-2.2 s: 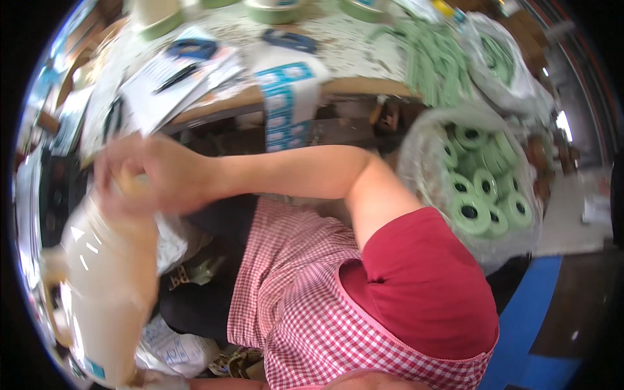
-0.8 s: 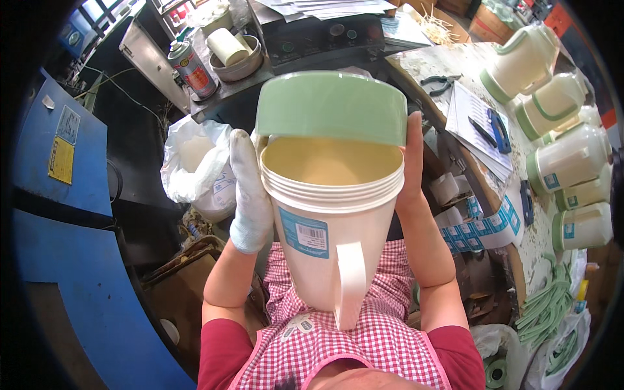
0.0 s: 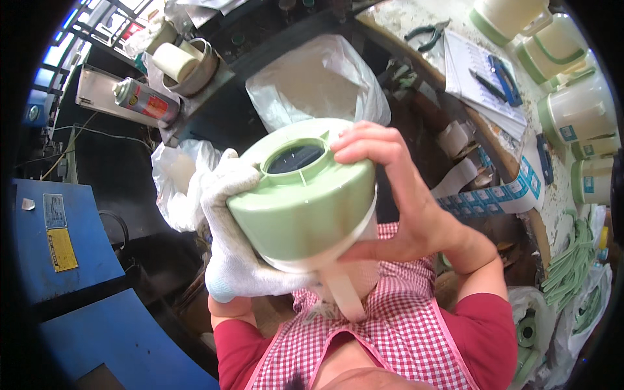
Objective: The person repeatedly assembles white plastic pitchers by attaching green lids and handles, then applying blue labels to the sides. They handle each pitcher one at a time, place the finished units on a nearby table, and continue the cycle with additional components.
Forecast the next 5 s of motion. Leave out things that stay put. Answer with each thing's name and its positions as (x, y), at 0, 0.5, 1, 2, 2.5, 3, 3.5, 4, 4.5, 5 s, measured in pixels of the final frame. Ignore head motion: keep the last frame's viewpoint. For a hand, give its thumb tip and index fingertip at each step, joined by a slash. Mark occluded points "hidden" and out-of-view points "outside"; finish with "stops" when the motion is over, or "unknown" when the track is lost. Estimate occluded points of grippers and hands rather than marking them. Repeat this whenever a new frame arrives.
white plastic pitcher body: (327, 265) (343, 239) (360, 235) (304, 237) (349, 213) (339, 243) (391, 243) (372, 245) (578, 133) (578, 145)
round green screw-on lid: (304, 190) (330, 148) (357, 138) (389, 211) hidden hidden hidden hidden (508, 126) hidden
green U-shaped handle: hidden hidden hidden (577, 224) (613, 202) (352, 119) (355, 139) (344, 88) (585, 106) hidden
left hand: (317, 264)/(252, 176) (301, 135)/(300, 128) (300, 110)/(324, 114) (283, 190)/(299, 174) (315, 135)/(316, 146) (259, 188)/(284, 213) (309, 192)/(335, 170) (306, 204)/(301, 182) (196, 239)/(197, 228) (243, 290)/(242, 296)
right hand: (341, 239)/(348, 154) (345, 181)/(349, 120) (357, 172)/(373, 115) (590, 231)/(586, 226) (596, 195)/(595, 192) (403, 134)/(377, 143) (413, 135)/(388, 142) (441, 138)/(386, 153) (602, 154)/(600, 142) (591, 140)/(600, 147)

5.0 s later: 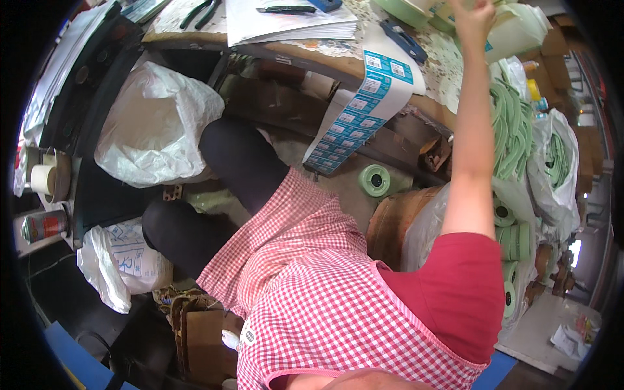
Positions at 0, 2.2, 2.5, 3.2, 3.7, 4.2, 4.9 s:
white plastic pitcher body: hidden hidden (290, 389) (143, 332) (194, 216) (205, 212) (206, 214)
blue barcode label: hidden hidden hidden (280, 97) (262, 193) (242, 239) (250, 233)
left hand: (220, 327)/(224, 333) (255, 377)/(250, 385) (283, 369)/(278, 370) (202, 380)/(187, 376) (220, 278)/(223, 258) (222, 284)/(226, 267) (224, 284)/(229, 269)

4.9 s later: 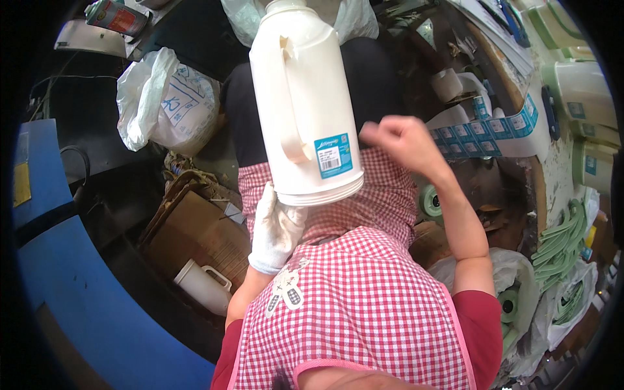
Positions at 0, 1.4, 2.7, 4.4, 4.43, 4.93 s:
white plastic pitcher body: (305, 107) (294, 77) (195, 112) (303, 108) (301, 111) (307, 118)
blue barcode label: (333, 156) (360, 187) hidden hidden hidden hidden
thin dark blade tool: (492, 13) (492, 13) (492, 13) (489, 9) (486, 7) outside
left hand: (267, 185)/(285, 174) outside (250, 118)/(186, 74) outside/(258, 0) outside/(256, 8) (285, 5)/(273, 31)

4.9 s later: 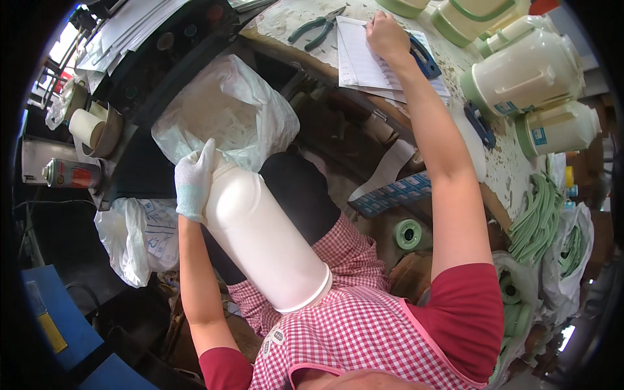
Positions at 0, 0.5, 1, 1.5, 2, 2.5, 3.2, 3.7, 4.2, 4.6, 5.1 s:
white plastic pitcher body: (265, 237) (259, 231) (261, 243) (258, 243) (263, 241) (168, 199) (426, 4) (255, 159) (234, 144) (281, 153) (228, 218)
blue barcode label: hidden hidden hidden hidden hidden hidden outside (231, 223) (212, 201) (135, 238) (155, 186)
thin dark blade tool: (376, 47) (368, 33) (272, 217) (297, 189) (387, 58) (396, 62) stops
left hand: (210, 141)/(210, 166) (191, 172)/(191, 167) (223, 228)/(205, 201) (241, 232)/(210, 203) (208, 151)/(203, 152) (137, 306)/(131, 267) (72, 233)/(105, 167) unknown
right hand: (368, 23)/(376, 22) (332, 43)/(348, 39) (261, 220)/(276, 211) (264, 207)/(284, 189) (372, 68)/(385, 53) (270, 48)/(257, 58) unknown

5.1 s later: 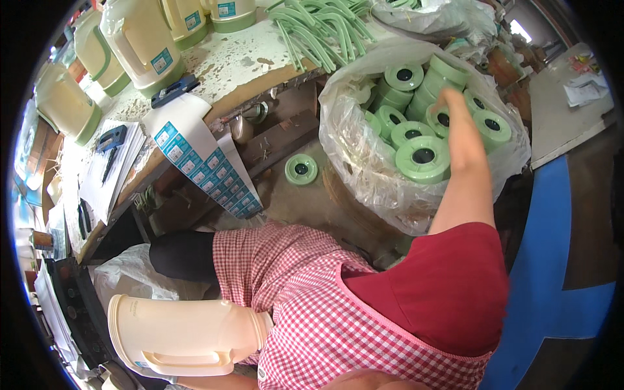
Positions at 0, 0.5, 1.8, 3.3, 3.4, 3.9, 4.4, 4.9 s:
white plastic pitcher body: (185, 334) (191, 330) (175, 376) (188, 320) (182, 307) (175, 293) (194, 363) (190, 342)
round green screw-on lid: hidden (425, 105) (135, 363) (119, 306) (118, 288) (110, 255) (192, 298) hidden
blue barcode label: (142, 366) (146, 363) outside (146, 330) (138, 316) (123, 300) hidden hidden
left hand: (111, 348)/(104, 330) (128, 356)/(121, 339) (178, 389)/(138, 381) (143, 343)/(128, 333) (198, 331)/(172, 327) (202, 326)/(181, 316) (160, 368)/(156, 363) (156, 360)/(155, 358)
right hand: (428, 111)/(437, 100) (428, 113)/(436, 104) (135, 345)/(107, 331) (139, 310)/(109, 287) (133, 298)/(105, 269) (297, 7)/(314, 3) outside outside

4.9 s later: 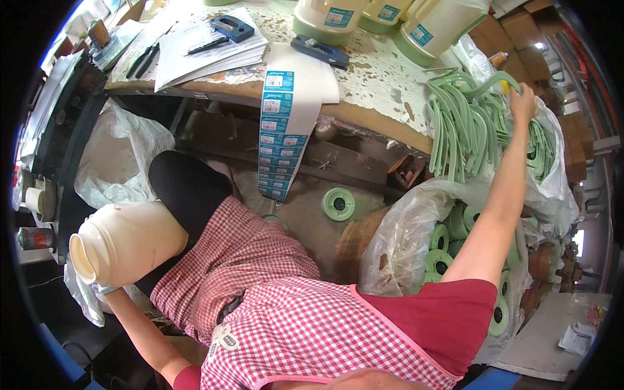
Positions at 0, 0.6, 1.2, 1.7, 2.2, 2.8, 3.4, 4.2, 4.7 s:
white plastic pitcher body: (129, 244) (133, 236) (125, 267) (122, 262) (129, 237) (102, 260) (413, 10) hidden hidden
round green screw-on lid: hidden hidden hidden (120, 256) hidden hidden (326, 60) hidden hidden
green U-shaped handle: (495, 80) (436, 7) (62, 216) (76, 195) (93, 186) hidden outside hidden hidden
blue barcode label: (279, 80) (279, 80) (279, 80) (279, 80) (279, 80) (279, 80) (279, 80) (278, 80) (296, 61)
left hand: (89, 229)/(90, 225) (83, 224)/(85, 221) (84, 282)/(93, 265) (79, 265)/(81, 237) (98, 223)/(97, 211) (62, 272)/(63, 289) (129, 308)/(130, 307) (217, 357)/(209, 359) (215, 353)/(209, 356)
right hand: (510, 85)/(518, 83) outside (72, 179)/(74, 200) (100, 163)/(97, 178) (121, 143)/(111, 162) (73, 193)/(66, 193) (489, 23)/(478, 11) (307, 79)/(313, 63) (322, 61)/(325, 51)

